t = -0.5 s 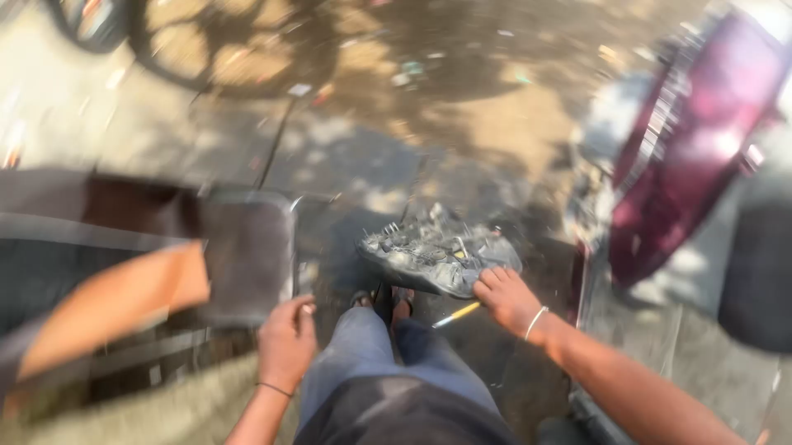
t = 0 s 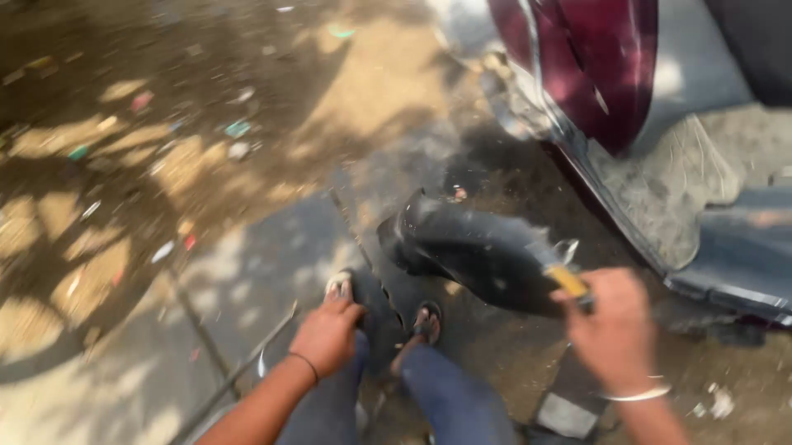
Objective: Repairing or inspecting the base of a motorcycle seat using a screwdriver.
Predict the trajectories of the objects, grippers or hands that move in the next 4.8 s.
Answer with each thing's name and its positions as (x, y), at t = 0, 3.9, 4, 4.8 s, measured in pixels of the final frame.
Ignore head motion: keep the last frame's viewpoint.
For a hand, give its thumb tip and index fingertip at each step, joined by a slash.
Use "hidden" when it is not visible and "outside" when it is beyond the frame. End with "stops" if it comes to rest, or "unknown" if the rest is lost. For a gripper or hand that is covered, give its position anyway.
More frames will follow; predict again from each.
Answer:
black motorcycle seat: (483, 253) hidden outside outside
screwdriver with yellow shaft and green handle: (570, 283) outside outside outside
right hand: (554, 292)/(582, 280) outside outside outside

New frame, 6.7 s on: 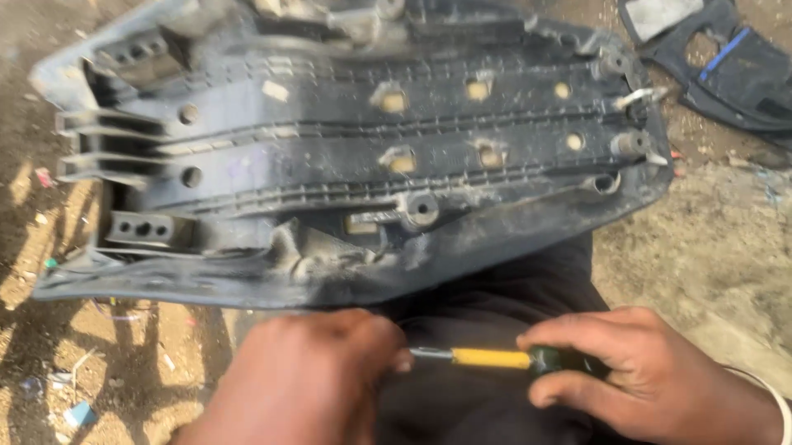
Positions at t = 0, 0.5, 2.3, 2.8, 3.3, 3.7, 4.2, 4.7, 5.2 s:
black motorcycle seat: (353, 142) (353, 142) (353, 142) (353, 142) (353, 142) (340, 133) (365, 135) (370, 129) (382, 123)
screwdriver with yellow shaft and green handle: (507, 360) (511, 375) (542, 281) (508, 304) (511, 284) (488, 290) (540, 286) (524, 267) (547, 260)
left hand: (368, 372)/(381, 358) (408, 387)/(397, 409) unknown
right hand: (542, 405)/(523, 350) (538, 396)/(545, 345) (587, 333)/(559, 272) (573, 346)/(533, 295) (523, 332)/(517, 262) (523, 340)/(501, 284) (568, 331)/(549, 276) (515, 298)/(525, 248) (559, 289)/(551, 240)

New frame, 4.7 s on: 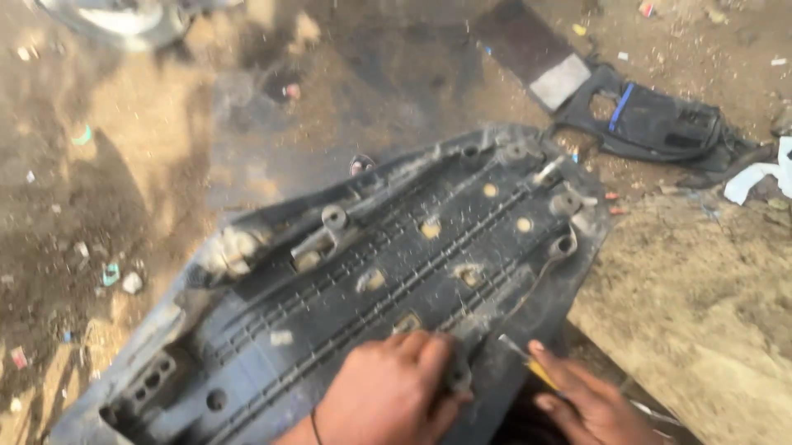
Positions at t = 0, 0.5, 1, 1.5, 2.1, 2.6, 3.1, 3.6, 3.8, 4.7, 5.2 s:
black motorcycle seat: (353, 315) (356, 307) (353, 305) (350, 297) (352, 297) (351, 297) (352, 296) (350, 300) (350, 299) (347, 295) (350, 292)
screwdriver with yellow shaft and green handle: (540, 371) (559, 370) (557, 351) (547, 350) (538, 339) (561, 360) (567, 338) (562, 326) (556, 336) (561, 327) (561, 330)
left hand: (462, 404)/(439, 358) (460, 398)/(461, 335) (460, 386)/(454, 331) (449, 381)/(454, 328) (458, 382)/(457, 328) (457, 386)/(459, 326) (460, 382)/(454, 320) (457, 390)/(454, 332) (457, 392)/(453, 335) (455, 390)/(459, 336) (458, 384)/(457, 341)
right hand: (542, 406)/(534, 351) (581, 406)/(556, 343) (565, 374)/(599, 390) (560, 368)/(571, 356) (549, 350)/(554, 331) (585, 395)/(568, 355) (627, 391)/(584, 341) (621, 364)/(584, 339) (615, 402)/(584, 354) (615, 372)/(570, 327) (613, 368)/(560, 331)

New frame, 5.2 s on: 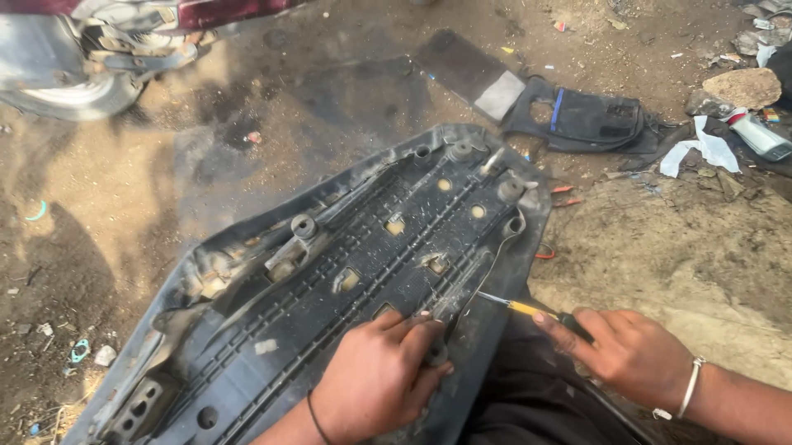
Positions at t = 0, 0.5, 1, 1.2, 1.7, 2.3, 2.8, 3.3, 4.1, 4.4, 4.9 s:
black motorcycle seat: (332, 311) (332, 313) (337, 310) (336, 311) (339, 311) (341, 306) (336, 311) (347, 305) (364, 289) (365, 294) (408, 292)
screwdriver with yellow shaft and green handle: (535, 311) (527, 300) (542, 301) (549, 300) (551, 284) (538, 287) (599, 305) (592, 293) (624, 273) (606, 241) (611, 229)
left hand: (443, 373)/(435, 331) (440, 374)/(437, 330) (444, 375)/(436, 328) (442, 375)/(435, 329) (443, 381)/(436, 332) (445, 378)/(440, 330) (410, 379)/(415, 358) (437, 370)/(432, 349) (461, 342)/(452, 331) (545, 264)/(521, 253) (552, 261)/(532, 269)
right hand: (588, 338)/(533, 311) (556, 311)/(526, 304) (565, 337)/(545, 300) (576, 334)/(550, 292) (582, 303)/(547, 283) (548, 306)/(545, 280) (636, 335)/(596, 296) (646, 311)/(600, 285) (656, 304)/(625, 259) (645, 264)/(602, 234) (646, 231)/(607, 230)

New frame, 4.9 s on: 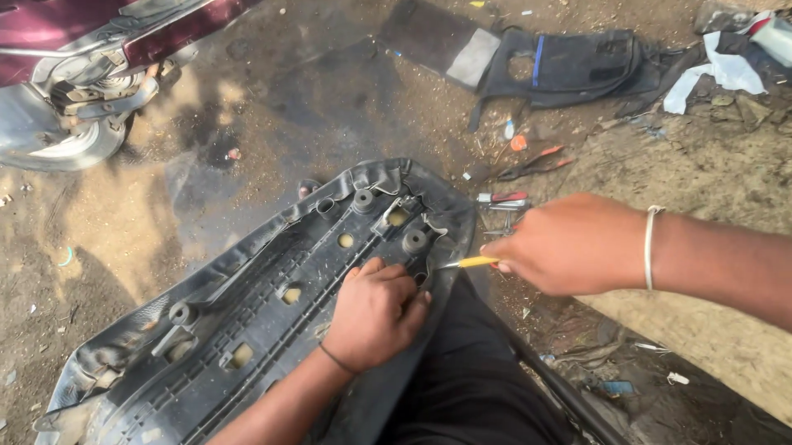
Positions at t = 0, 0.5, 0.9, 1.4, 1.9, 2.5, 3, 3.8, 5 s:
black motorcycle seat: (254, 365) (238, 346) (237, 354) (240, 354) (252, 337) (262, 342) (229, 366) (234, 350) (209, 357)
screwdriver with yellow shaft and green handle: (483, 261) (469, 277) (484, 281) (483, 265) (476, 276) (541, 297) (530, 306) (513, 314) (526, 309)
left hand: (425, 300)/(405, 309) (427, 311)/(406, 316) (427, 300)/(408, 303) (425, 294)/(413, 266) (424, 290)/(410, 272) (422, 340)/(412, 320) (431, 327)/(418, 329) (434, 333)/(431, 326) (444, 319)/(432, 316)
right hand: (509, 265)/(487, 257) (509, 317)/(477, 277) (514, 312)/(489, 275) (506, 276)/(488, 263) (518, 316)/(494, 274) (570, 334)/(542, 285) (581, 332)/(538, 307) (570, 329)/(527, 313) (560, 341)/(531, 306)

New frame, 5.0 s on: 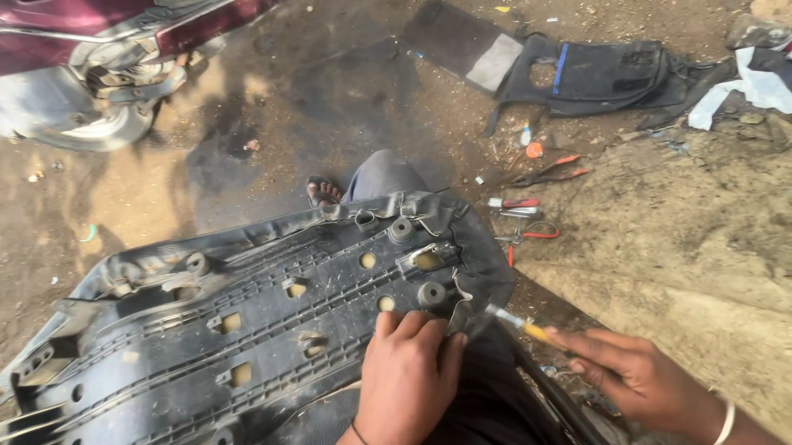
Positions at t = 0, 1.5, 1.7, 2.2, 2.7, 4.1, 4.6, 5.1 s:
black motorcycle seat: (223, 356) (215, 361) (217, 359) (215, 359) (226, 331) (217, 351) (206, 356) (205, 358)
screwdriver with yellow shaft and green handle: (540, 334) (509, 303) (510, 299) (513, 282) (490, 305) (480, 296) (476, 295) (481, 301)
left hand: (458, 339)/(445, 335) (453, 331)/(451, 307) (453, 333)/(453, 312) (455, 336)/(455, 317) (452, 337)/(451, 312) (446, 337)/(444, 322) (438, 331)/(435, 319) (439, 336)/(436, 328)
right hand: (573, 371)/(546, 331) (536, 327)/(513, 291) (538, 323)/(518, 288) (544, 298)/(527, 278) (520, 348)/(504, 308) (499, 332)/(491, 294) (487, 318)/(482, 286) (492, 326)/(489, 292)

